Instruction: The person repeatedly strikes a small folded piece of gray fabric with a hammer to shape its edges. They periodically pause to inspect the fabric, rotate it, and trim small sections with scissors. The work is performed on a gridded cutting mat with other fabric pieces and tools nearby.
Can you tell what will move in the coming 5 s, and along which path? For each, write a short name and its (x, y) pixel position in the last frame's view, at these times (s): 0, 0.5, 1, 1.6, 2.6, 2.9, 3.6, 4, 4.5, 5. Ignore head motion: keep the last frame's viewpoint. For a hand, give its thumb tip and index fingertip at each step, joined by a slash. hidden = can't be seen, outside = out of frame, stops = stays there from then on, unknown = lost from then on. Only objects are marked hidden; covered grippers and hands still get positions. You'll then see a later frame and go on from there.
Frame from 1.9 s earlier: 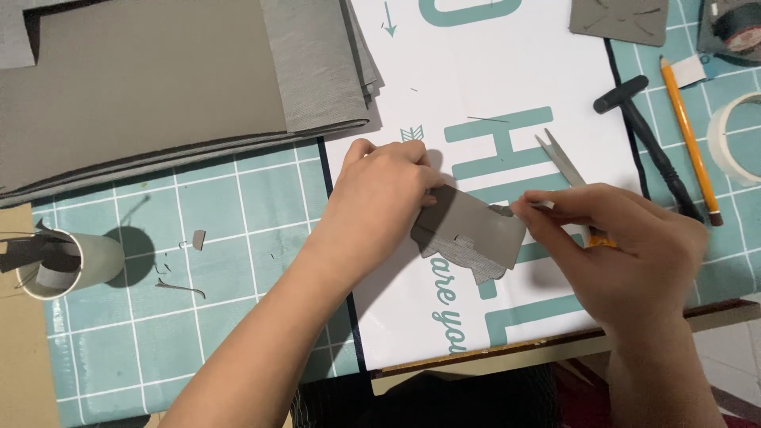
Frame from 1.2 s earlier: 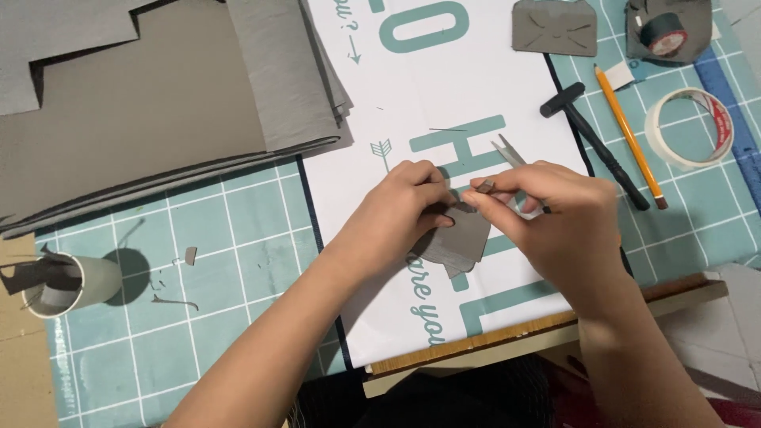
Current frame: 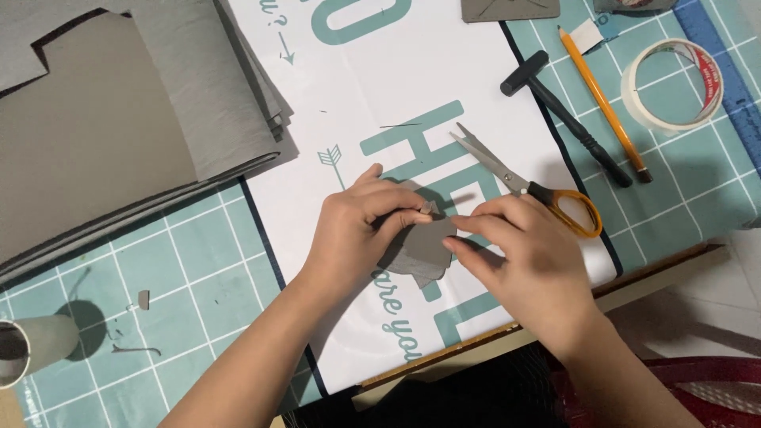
small folded gray fabric piece: (422, 245) (422, 245) (422, 245) (410, 236) (409, 238) (397, 231) (410, 232) (412, 234) (416, 246) (400, 244)
slim metal punch: (428, 209) (431, 212) (429, 215) (438, 203) (461, 210) (468, 210) (452, 201) (436, 192) (428, 200) (428, 204)
left hand: (424, 213)/(426, 214) (425, 212)/(429, 213) (423, 217)/(426, 217) (409, 295)/(395, 236) (406, 276)/(392, 227) (378, 245)/(383, 230) (398, 278)/(391, 246) (402, 270)/(388, 244) (400, 265)/(398, 196) (360, 251)/(368, 204)
right hand: (450, 243)/(456, 223) (448, 238)/(453, 225) (418, 230)/(428, 197) (411, 204)/(422, 202) (429, 215)/(428, 202) (431, 219)/(432, 199) (418, 201)/(424, 197) (413, 201)/(423, 200) (412, 216)/(431, 218) (419, 218)/(416, 217)

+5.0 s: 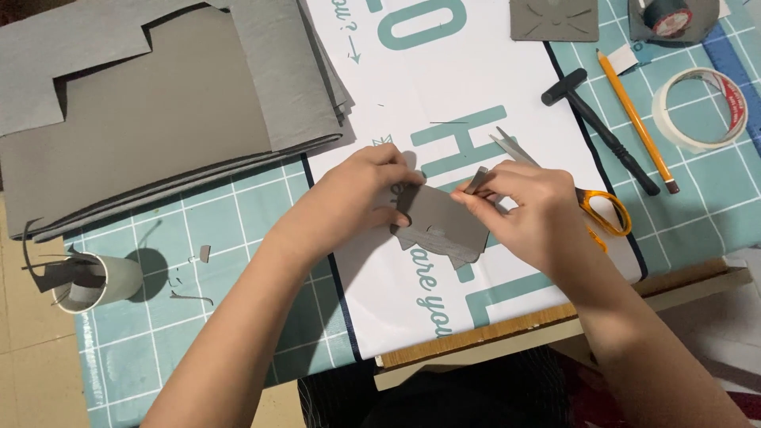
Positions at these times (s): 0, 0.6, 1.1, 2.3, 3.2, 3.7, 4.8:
small folded gray fabric piece: (441, 222) (461, 229) stops
slim metal punch: (474, 183) (473, 180) (489, 188) (481, 184) stops
small black hammer: (597, 126) (597, 126) (597, 126) (602, 120) (563, 190) (574, 195) (595, 191)
left hand: (406, 223)/(417, 183) (485, 199)/(497, 168) (482, 195)/(489, 185) (477, 196)/(483, 185) stops
right hand: (464, 196)/(462, 193) (468, 189)/(473, 190) (482, 222)/(498, 187) (638, 148)/(652, 144) (648, 320)/(662, 246) (644, 265)/(634, 229) (635, 257)/(616, 220)

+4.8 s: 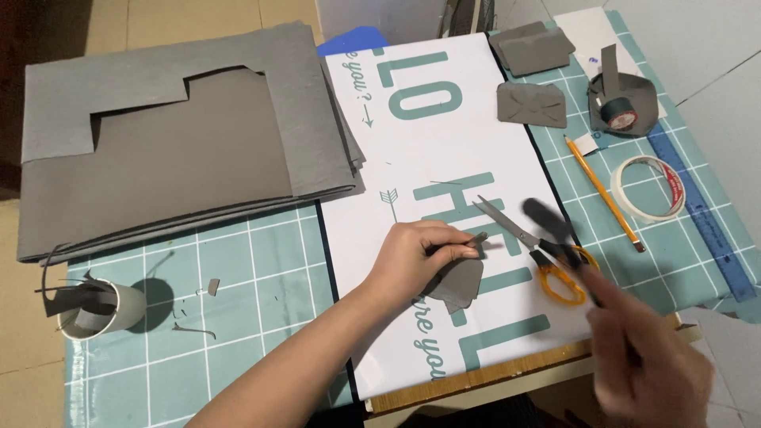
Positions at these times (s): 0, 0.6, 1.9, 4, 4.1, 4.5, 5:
small black hammer: (570, 253) (599, 262) (542, 251) (636, 289) (527, 249) (646, 292) (532, 253)
right hand: (606, 312)/(589, 280) (624, 316)/(588, 274) (598, 300)/(596, 299) (603, 316)/(572, 281) (604, 295)/(589, 306) (660, 317)/(655, 350) (594, 339)/(591, 310)

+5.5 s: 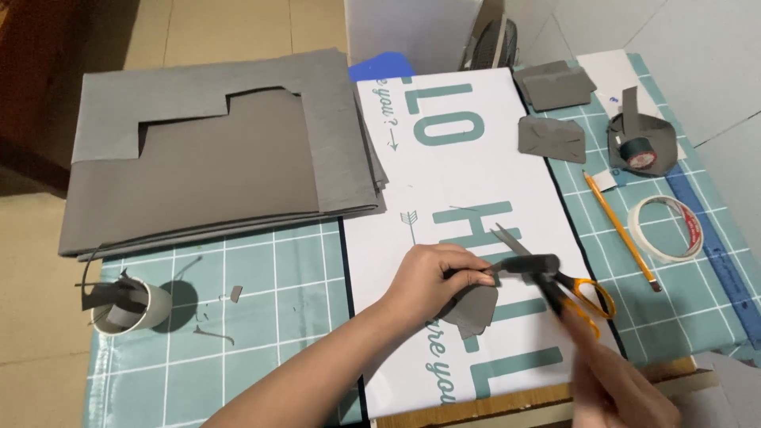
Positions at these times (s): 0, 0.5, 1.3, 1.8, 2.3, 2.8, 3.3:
small black hammer: (549, 290) (564, 287) (543, 283) (540, 278) (538, 274) (584, 288) (538, 293)
right hand: (575, 349)/(588, 328) (579, 345)/(574, 307) (600, 383)/(591, 318) (594, 350)/(581, 301) (580, 336)/(570, 301) (608, 342)/(601, 305) (583, 355)/(569, 306)

